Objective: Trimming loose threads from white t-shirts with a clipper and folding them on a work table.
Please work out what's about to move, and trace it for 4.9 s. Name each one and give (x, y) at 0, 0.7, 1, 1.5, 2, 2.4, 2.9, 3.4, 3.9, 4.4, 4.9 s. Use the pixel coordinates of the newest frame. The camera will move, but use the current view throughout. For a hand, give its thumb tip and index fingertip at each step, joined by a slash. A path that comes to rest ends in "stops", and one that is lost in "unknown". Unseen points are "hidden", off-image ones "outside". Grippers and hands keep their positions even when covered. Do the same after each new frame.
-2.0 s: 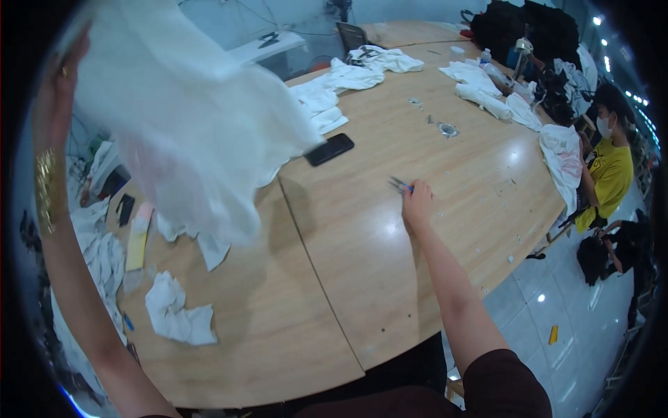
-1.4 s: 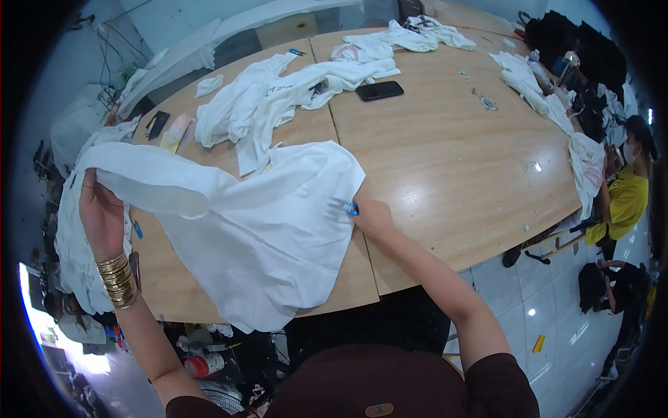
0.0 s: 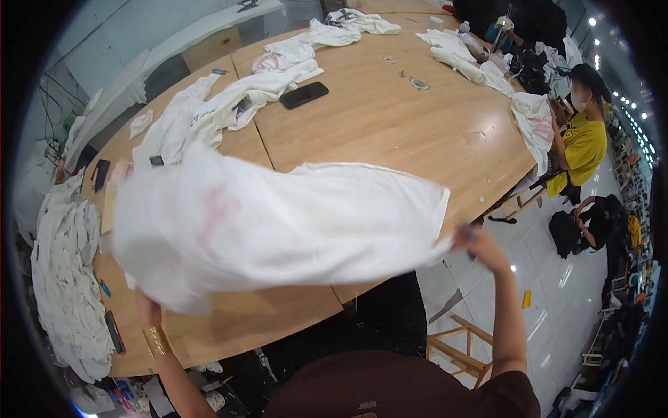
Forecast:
white t-shirt with pink lettering: (277, 225) (316, 239) (323, 237) (312, 190) (290, 224) (277, 228) (287, 222) (273, 228) (276, 229) (275, 161) (316, 71)
blue thread clipper: (467, 236) (414, 167) (472, 169) (540, 183) (443, 268) (432, 276) (428, 280) (290, 213) (275, 193) outside hidden
left hand: (141, 275)/(137, 265) (286, 181)/(290, 167) (285, 200)/(284, 174) (146, 157)/(146, 134) (214, 287)/(202, 271) (223, 254)/(219, 244) (215, 295)/(215, 291) (239, 303)/(239, 297) (179, 257)/(179, 244) (199, 163)/(192, 147) (82, 83)/(82, 75)
right hand: (455, 242)/(451, 235) (405, 174)/(413, 168) (457, 166)/(463, 162) (523, 170)/(529, 160) (430, 274)/(431, 267) (419, 284)/(421, 278) (417, 288)/(419, 281) (291, 215)/(281, 199) (273, 194)/(263, 177) outside unknown

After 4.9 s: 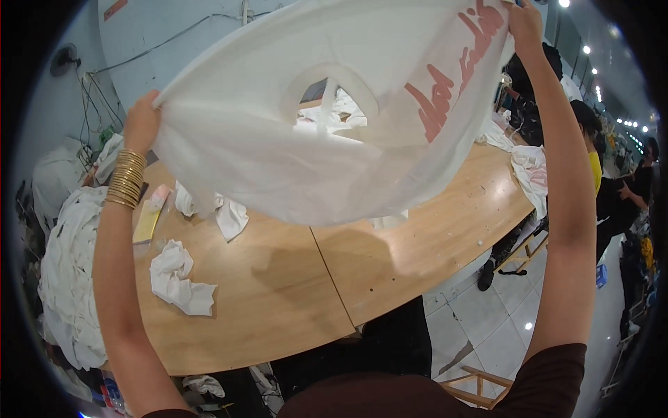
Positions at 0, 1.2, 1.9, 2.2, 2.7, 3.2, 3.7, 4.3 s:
white t-shirt with pink lettering: (344, 136) (316, 122) (324, 135) (318, 203) (332, 249) (328, 256) (327, 260) (318, 259)
blue thread clipper: (518, 3) (557, 34) (512, 30) (485, 191) (424, 308) (427, 291) (426, 291) (415, 294)
left hand: (159, 103)/(158, 96) (120, 99)/(123, 107) (111, 95)/(114, 102) (139, 239)/(141, 235) (298, 312)/(309, 316) (318, 305)/(316, 295) (299, 311)/(295, 301) (316, 318)/(296, 290)
right hand: outside (541, 26)/(538, 30) (499, 30)/(506, 35) (478, 193)/(476, 180) (418, 309)/(418, 299) (415, 294)/(417, 289) (416, 294)/(425, 293) (401, 297)/(406, 297)

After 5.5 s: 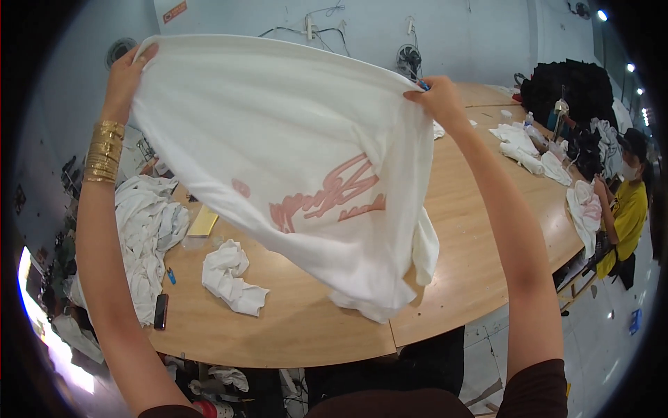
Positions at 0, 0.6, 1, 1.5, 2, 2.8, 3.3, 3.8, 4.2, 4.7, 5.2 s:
white t-shirt with pink lettering: (308, 167) (336, 181) (326, 182) (323, 197) (361, 232) (316, 190) (328, 182) (353, 197) (366, 199) (379, 191) (408, 194)
blue thread clipper: (422, 85) (472, 68) (470, 60) (492, 68) (342, 93) (485, 128) (515, 86) (554, 75) (570, 94) (595, 130) (582, 130)
left hand: (155, 46)/(158, 45) (138, 86)/(141, 87) (132, 108)/(134, 109) (164, 144)/(172, 144) (342, 138)/(346, 130) (177, 90)/(182, 92) (164, 103)/(166, 107) (190, 90)/(191, 90) (217, 86)/(216, 85) (225, 85)/(242, 85) (243, 107)/(253, 115)
right hand: (404, 95)/(415, 94) (460, 80)/(469, 81) (456, 71)/(471, 82) (475, 72)/(483, 82) (328, 123)/(332, 115) (474, 145)/(482, 143) (498, 92)/(506, 98) (537, 74)/(541, 82) (554, 93)/(555, 97) (584, 122)/(589, 132) (569, 125)/(573, 134)

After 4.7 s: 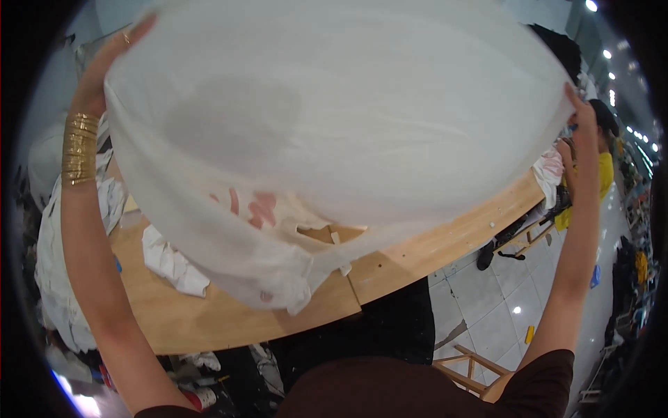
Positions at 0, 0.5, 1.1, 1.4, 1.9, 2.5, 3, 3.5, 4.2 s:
white t-shirt with pink lettering: (329, 131) (367, 134) (359, 151) (347, 166) (328, 103) (327, 240) (323, 236) (318, 238) (315, 242)
blue thread clipper: (576, 94) (565, 90) (540, 96) (496, 88) (554, 148) (468, 309) (428, 198) (407, 178) (418, 167)
left hand: (138, 26)/(161, 24) (162, 51)/(174, 59) (157, 84)/(163, 95) (170, 97)/(160, 100) (127, 189)/(134, 171) (213, 316)/(218, 302) (235, 272)/(235, 258) (254, 275)/(240, 258) (236, 308)/(221, 291)
right hand: (566, 83)/(569, 93) (552, 81)/(555, 91) (524, 101)/(534, 110) (484, 83)/(492, 97) (550, 141)/(544, 144) (466, 311)/(461, 310) (421, 201)/(421, 195) (411, 182)/(404, 165) (414, 169)/(413, 160)

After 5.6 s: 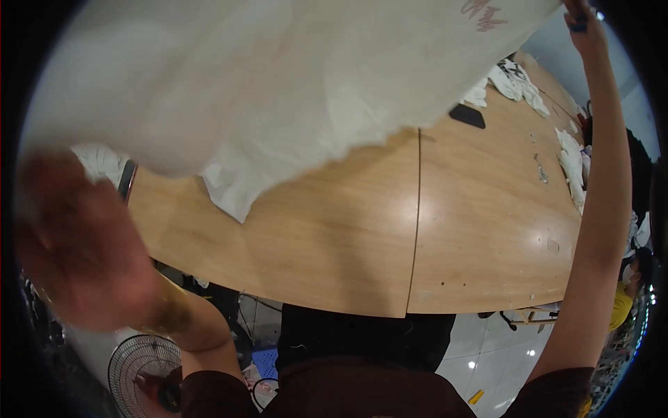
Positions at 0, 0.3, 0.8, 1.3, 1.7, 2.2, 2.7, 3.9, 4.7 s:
white t-shirt with pink lettering: (266, 78) (402, 153) (459, 204) (452, 191) (460, 194) (460, 198) (458, 194) (457, 207) (467, 215)
blue thread clipper: hidden (572, 134) (503, 263) (511, 266) (517, 269) (525, 272) (520, 270) hidden (530, 299)
left hand: (36, 241)/(41, 142) (467, 327)/(481, 305) (371, 232)/(365, 211) (404, 247)/(393, 246) (408, 250)/(397, 246) (403, 239)/(393, 237) (404, 257)/(397, 249) (388, 227)/(385, 232) (346, 248)/(341, 241)

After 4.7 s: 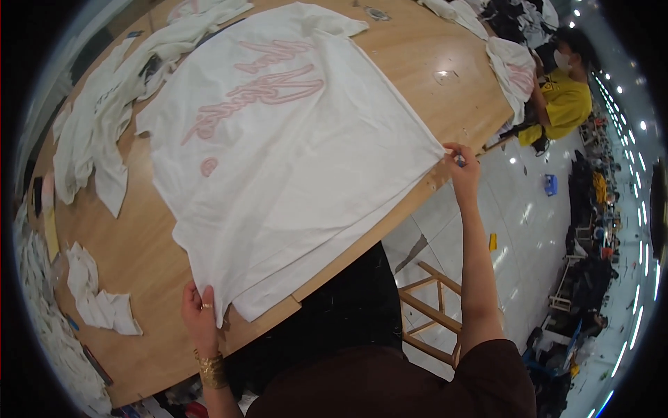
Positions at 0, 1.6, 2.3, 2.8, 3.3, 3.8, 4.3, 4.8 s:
white t-shirt with pink lettering: (287, 146) (274, 164) (269, 165) (266, 170) (281, 161) (287, 171) (301, 197) (312, 215)
blue thread clipper: (458, 159) (411, 186) (232, 236) (235, 245) (274, 203) (310, 181) (421, 118) (375, 173)
left hand: (207, 291)/(203, 284) (203, 276)/(199, 267) (202, 234)/(207, 230) (205, 236)/(211, 239) (217, 259)/(216, 245) (224, 191)/(220, 168) (215, 160)/(232, 163) (305, 235)/(320, 217)
right hand: (449, 155)/(450, 145) (407, 183)/(403, 171) (221, 245)/(221, 228) (226, 247)/(222, 231) (255, 209)/(260, 214) (282, 199)/(285, 198) (380, 127)/(371, 124) (341, 195)/(343, 191)

